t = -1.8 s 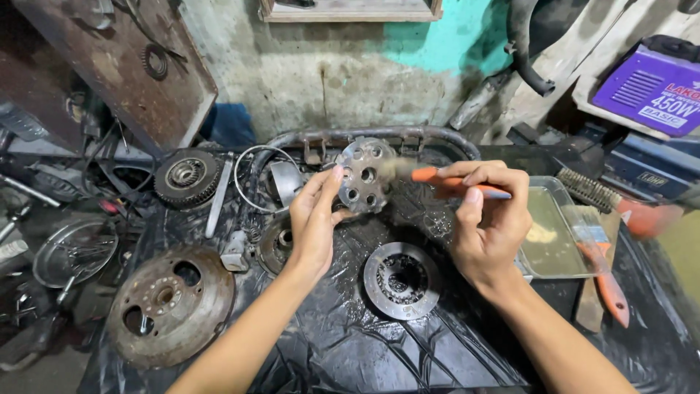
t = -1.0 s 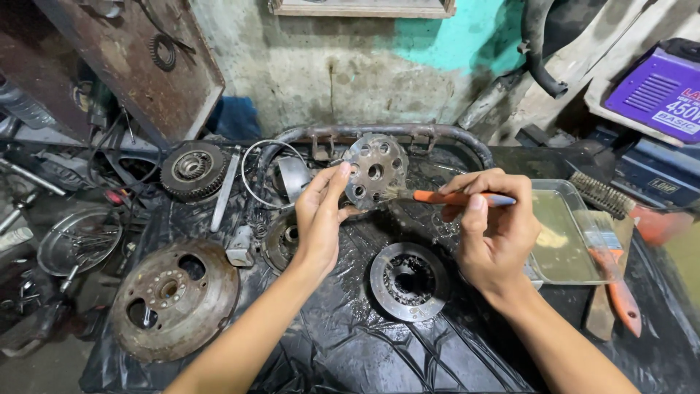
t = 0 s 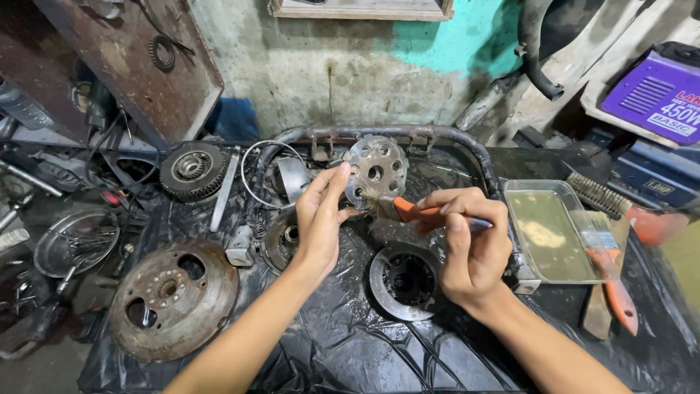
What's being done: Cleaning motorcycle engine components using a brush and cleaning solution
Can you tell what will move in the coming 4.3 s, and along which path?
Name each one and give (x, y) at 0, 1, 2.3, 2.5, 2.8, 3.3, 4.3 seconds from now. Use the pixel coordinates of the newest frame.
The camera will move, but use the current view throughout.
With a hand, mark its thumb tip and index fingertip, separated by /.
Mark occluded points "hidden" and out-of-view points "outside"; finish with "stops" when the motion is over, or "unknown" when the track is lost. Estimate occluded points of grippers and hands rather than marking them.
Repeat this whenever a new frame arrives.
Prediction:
round metal clutch plate with holes: (375, 173) (386, 190) (381, 173) (381, 172) (380, 170) (371, 171) (372, 174)
orange-handled paintbrush: (421, 212) (433, 185) (417, 194) (414, 206) (412, 205) (419, 211) (452, 180)
left hand: (345, 168)/(353, 169) (364, 178)/(369, 178) (350, 171)/(356, 172) (349, 171)/(355, 172) (349, 171)/(355, 171) (342, 165)/(349, 167) (344, 166)/(352, 168)
right hand: (460, 216)/(449, 218) (461, 208)/(459, 203) (459, 230)/(450, 220) (448, 238)/(439, 231) (450, 230)/(445, 229) (447, 225)/(443, 226) (477, 176)/(483, 177)

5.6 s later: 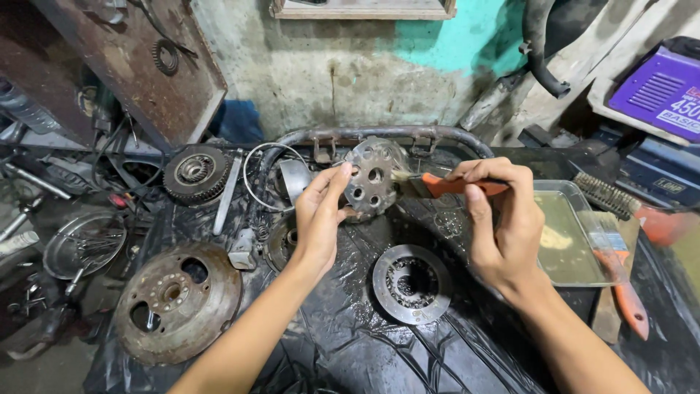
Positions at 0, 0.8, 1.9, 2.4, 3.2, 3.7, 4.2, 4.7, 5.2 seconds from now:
round metal clutch plate with holes: (375, 176) (378, 179) (385, 193) (379, 179) stops
orange-handled paintbrush: (446, 185) (458, 172) (440, 183) (460, 176) (456, 190) (462, 186) (463, 187) (463, 182) (457, 183)
right hand: (478, 188)/(476, 178) (497, 175)/(499, 170) (472, 185)/(484, 191) (489, 166)/(502, 179) (487, 171)/(501, 181) (494, 168)/(506, 175) (492, 179)/(509, 189) (504, 174)/(525, 188) (487, 182)/(506, 192)

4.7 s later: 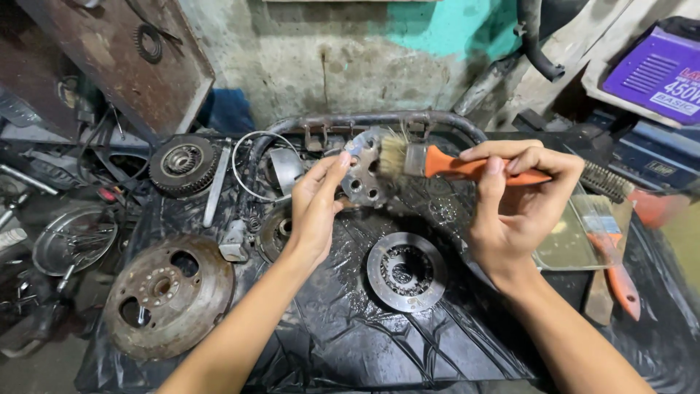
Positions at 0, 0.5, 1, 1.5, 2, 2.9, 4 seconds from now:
round metal clutch plate with holes: (372, 170) (372, 166) (372, 166) (374, 166) (381, 172) (404, 182) (410, 188)
orange-handled paintbrush: (457, 167) (451, 169) (446, 183) (444, 180) (450, 177) (455, 167) (456, 160)
left hand: (346, 161)/(355, 160) (345, 159)/(352, 158) (343, 155)/(352, 158) (346, 160)/(354, 161) (362, 167)/(365, 165) (419, 213)/(415, 199) (383, 190)/(391, 188)
right hand: (499, 158)/(521, 172) (482, 167)/(502, 177) (473, 174)/(485, 189) (484, 173)/(499, 177) (484, 158)/(501, 166) (484, 156)/(488, 155) (491, 154)/(504, 155)

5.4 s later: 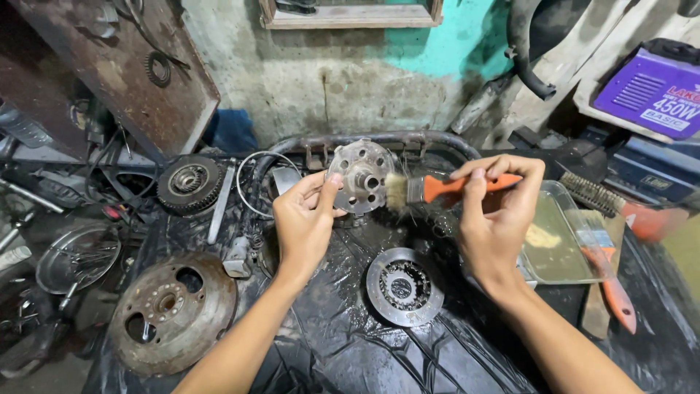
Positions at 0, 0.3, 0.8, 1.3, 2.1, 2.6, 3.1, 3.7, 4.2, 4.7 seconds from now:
round metal clutch plate with holes: (362, 178) (363, 178) (362, 177) (370, 185) (372, 189) (372, 195) (372, 194) (375, 184) (366, 185) (362, 183)
orange-handled paintbrush: (448, 187) (440, 186) (390, 218) (439, 175) (390, 189) (408, 182) (408, 182) (381, 202) (368, 229) (367, 230)
left hand: (337, 179)/(337, 174) (337, 178)/(338, 175) (338, 180)/(338, 176) (349, 183)/(348, 178) (350, 186)/(353, 180) (345, 184)/(349, 177) (347, 186)/(351, 178) (342, 182)/(348, 175) (335, 180)/(338, 173) (331, 177)/(336, 171)
right hand: (480, 166)/(493, 177) (471, 172)/(482, 180) (410, 225)/(419, 240) (459, 181)/(466, 179) (400, 210)/(388, 220) (429, 209)/(420, 212) (424, 210)/(433, 215) (388, 245)/(393, 247) (387, 265)/(385, 261) (377, 278)/(378, 265)

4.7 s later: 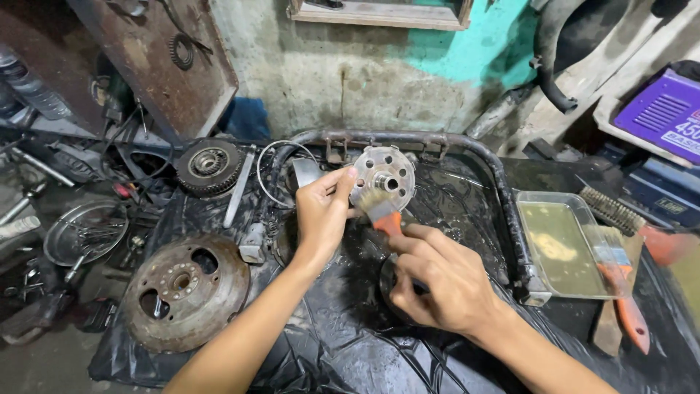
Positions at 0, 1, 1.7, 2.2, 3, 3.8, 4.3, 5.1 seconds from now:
orange-handled paintbrush: (390, 227) (430, 203) (442, 208) (434, 198) (445, 211) (468, 195) (474, 181) (478, 180)
right hand: (398, 275)/(400, 262) (456, 222)/(466, 228) (469, 200)/(472, 199) (467, 189)/(466, 184) (478, 201)/(476, 201) (508, 170)/(506, 163) (526, 164)/(525, 157) (531, 160)/(532, 151)

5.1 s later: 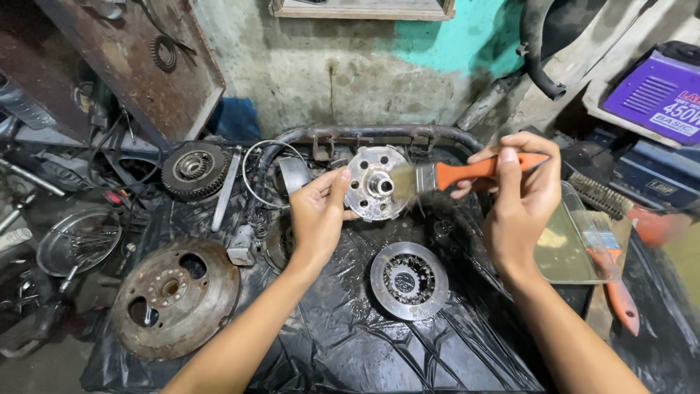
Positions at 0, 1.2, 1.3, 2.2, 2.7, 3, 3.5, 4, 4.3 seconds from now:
round metal clutch plate with holes: (378, 183) (382, 191) (380, 188) (371, 178) (369, 180) (371, 185) (364, 178) stops
orange-handled paintbrush: (462, 172) (434, 177) (438, 175) (377, 201) (422, 193) (414, 182) (416, 190) (439, 186) (402, 206)
right hand: (513, 150)/(513, 141) (461, 180)/(460, 171) (471, 174)/(470, 165) (396, 252)/(387, 246) (456, 222)/(445, 223) (450, 212)/(441, 215) (432, 223)/(428, 224) (474, 178)/(465, 176) (433, 213)/(424, 211)

